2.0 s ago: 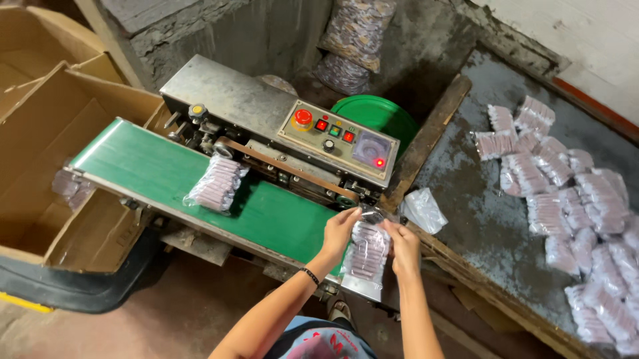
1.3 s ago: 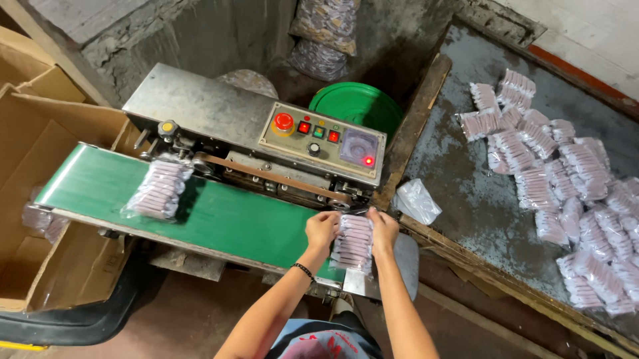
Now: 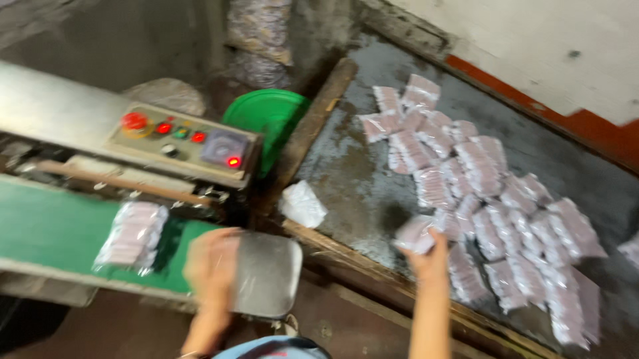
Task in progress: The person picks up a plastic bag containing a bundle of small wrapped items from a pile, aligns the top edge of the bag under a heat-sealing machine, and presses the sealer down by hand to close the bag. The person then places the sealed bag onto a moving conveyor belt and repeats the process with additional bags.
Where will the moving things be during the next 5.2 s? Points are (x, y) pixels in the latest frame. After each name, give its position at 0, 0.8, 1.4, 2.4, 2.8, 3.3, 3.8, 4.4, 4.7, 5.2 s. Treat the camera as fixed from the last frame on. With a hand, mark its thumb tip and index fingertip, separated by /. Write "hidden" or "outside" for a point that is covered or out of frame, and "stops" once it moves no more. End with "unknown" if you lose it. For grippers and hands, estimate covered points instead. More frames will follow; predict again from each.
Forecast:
clear bag of wrapped sweets: (416, 234) (242, 272) (262, 259) (207, 252) (134, 227) stops
clear bag of wrapped sweets: (465, 274) (465, 274) (465, 274) (465, 274) (466, 266) (330, 244) (225, 275) (265, 265) (257, 256) (208, 243)
left hand: (227, 248)/(234, 236) (170, 223)/(173, 205) (232, 228)/(234, 231) (154, 220)/(158, 225) (136, 247)/(120, 235) (325, 264)/(323, 254) (191, 236)/(198, 223) (241, 234)/(244, 238) (231, 231)/(232, 230) (165, 222)/(170, 216)
right hand: (418, 248)/(425, 224) (243, 244)/(241, 246) (252, 225)/(254, 232) (330, 229)/(332, 228) (443, 243)/(470, 254) (335, 243)/(325, 231) (238, 241)/(240, 244) (273, 230)/(280, 233) (265, 221)/(271, 224) (297, 211)/(298, 212)

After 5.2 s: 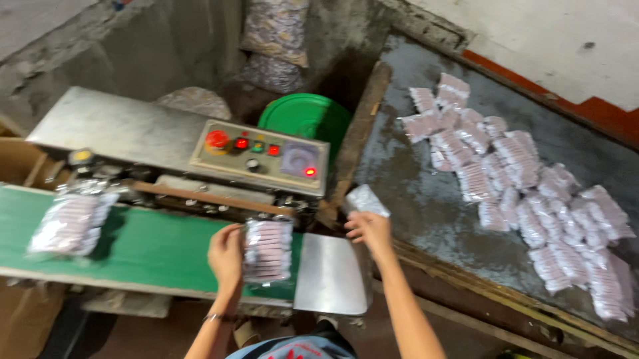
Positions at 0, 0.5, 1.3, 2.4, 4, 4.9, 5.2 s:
clear bag of wrapped sweets: (268, 250) (192, 242) (192, 242) (192, 242) outside outside hidden
clear bag of wrapped sweets: (474, 182) (470, 177) (425, 242) (292, 280) (273, 284) (296, 271) (288, 263)
left hand: (235, 234)/(237, 228) (209, 291)/(193, 284) (416, 266)/(399, 235) (288, 256)/(296, 235) (50, 217)/(21, 207) (291, 242)/(293, 245) (276, 238)/(279, 239)
right hand: (352, 215)/(351, 216) (469, 161)/(493, 158) (435, 230)/(437, 225) (331, 262)/(322, 256) (307, 281)/(305, 262) (318, 235)/(319, 241) (309, 229)/(312, 232)

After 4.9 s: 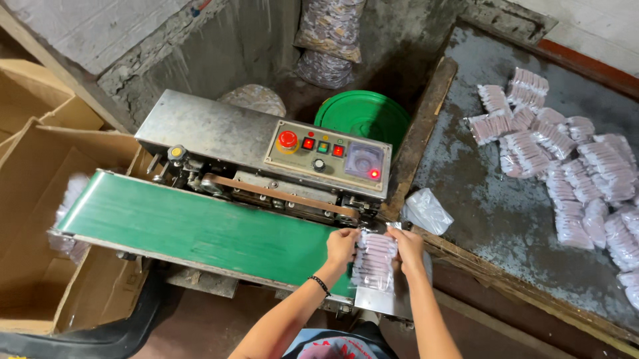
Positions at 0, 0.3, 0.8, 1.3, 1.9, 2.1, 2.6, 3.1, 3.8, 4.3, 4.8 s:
clear bag of wrapped sweets: (373, 259) (368, 250) (371, 241) (594, 246) stops
clear bag of wrapped sweets: (596, 221) (596, 221) (596, 221) (626, 214) (603, 221) (585, 232) (609, 229) (464, 241) (496, 260) (430, 300) (475, 317)
clear bag of wrapped sweets: (572, 226) (572, 226) (572, 226) (572, 226) (541, 227) (526, 231) stops
small wrapped sweet: hidden hidden hidden hidden hidden hidden hidden hidden (448, 237) (443, 238) (505, 225)
left hand: (359, 232)/(360, 235) (346, 227)/(348, 228) (316, 220)/(315, 221) (322, 244)/(312, 236) (309, 277)/(300, 271) (341, 263)/(331, 251) (565, 240)/(544, 221) (427, 248)/(421, 228) (459, 274)/(467, 266) (379, 288)/(380, 293) (421, 297)/(419, 306)
right hand: (388, 228)/(388, 234) (378, 221)/(380, 224) (378, 223)/(373, 227) (594, 218)/(615, 213) (566, 224)/(587, 214) (549, 222)/(568, 207) (559, 230)/(589, 216) (433, 241)/(454, 227) (503, 256)/(459, 243) (430, 236)/(435, 235) (493, 227)/(490, 222)

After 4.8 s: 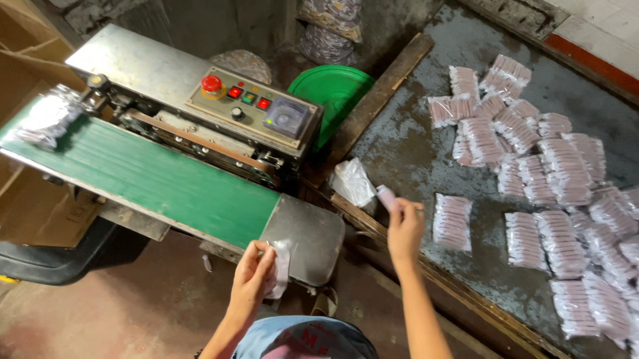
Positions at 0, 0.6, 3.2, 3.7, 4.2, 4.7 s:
clear bag of wrapped sweets: (277, 267) hidden (250, 289) (271, 283) (295, 307) outside
small wrapped sweet: (387, 197) (423, 332) hidden hidden hidden hidden
small wrapped sweet: hidden hidden (289, 275) (289, 268) (307, 279) (351, 304)
left hand: (272, 252)/(269, 262) outside (265, 280)/(260, 283) (287, 276)/(282, 266) unknown
right hand: (397, 206)/(397, 201) (399, 328)/(407, 321) (305, 260)/(307, 255) (279, 301)/(285, 298) unknown

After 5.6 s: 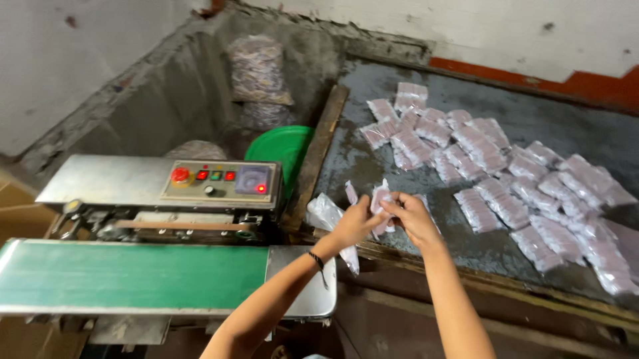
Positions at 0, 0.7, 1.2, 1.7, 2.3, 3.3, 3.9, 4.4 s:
clear bag of wrapped sweets: (348, 254) (346, 208) (328, 234) (303, 254) (256, 284) (272, 282) (299, 274) (317, 270)
left hand: (387, 213)/(372, 211) (310, 181)/(321, 178) (313, 233)/(325, 222) (291, 248)/(308, 240) (243, 285)/(260, 268) (254, 289)/(272, 277) (275, 271)/(292, 261) (308, 266)/(317, 261)
right hand: (382, 202)/(383, 200) (340, 218)/(348, 202) (369, 190)/(361, 195) (392, 188)/(391, 197) (375, 208)/(374, 208) (366, 202)/(374, 186) (395, 221)/(386, 216) (345, 263)/(326, 252)

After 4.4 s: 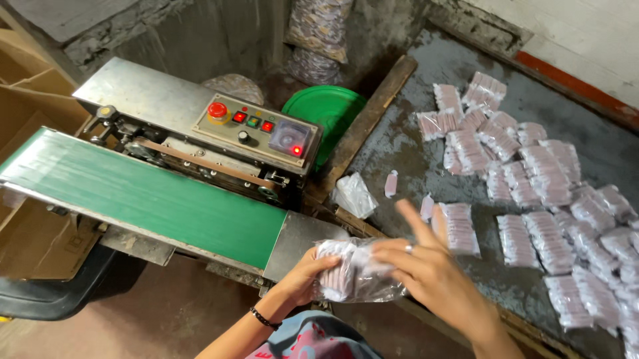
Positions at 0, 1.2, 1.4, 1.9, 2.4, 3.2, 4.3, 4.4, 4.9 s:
clear bag of wrapped sweets: (351, 271) (336, 264) (306, 271) (266, 256) (265, 258) (295, 250) (310, 258) (306, 263) (287, 282)
left hand: (341, 261)/(350, 257) (312, 269)/(335, 260) (284, 270)/(310, 256) (247, 263)/(264, 243) (246, 266)/(262, 243) (276, 255)/(295, 243) (298, 257)/(319, 248) (297, 262)/(316, 252) (277, 280)/(298, 255)
right hand: (388, 278)/(373, 261) (456, 198)/(450, 192) (428, 209)/(428, 213) (421, 191)/(426, 196) (424, 193)/(428, 200) (390, 184)/(395, 174) (351, 264)/(328, 250) (341, 274)/(312, 263) (324, 266)/(291, 256)

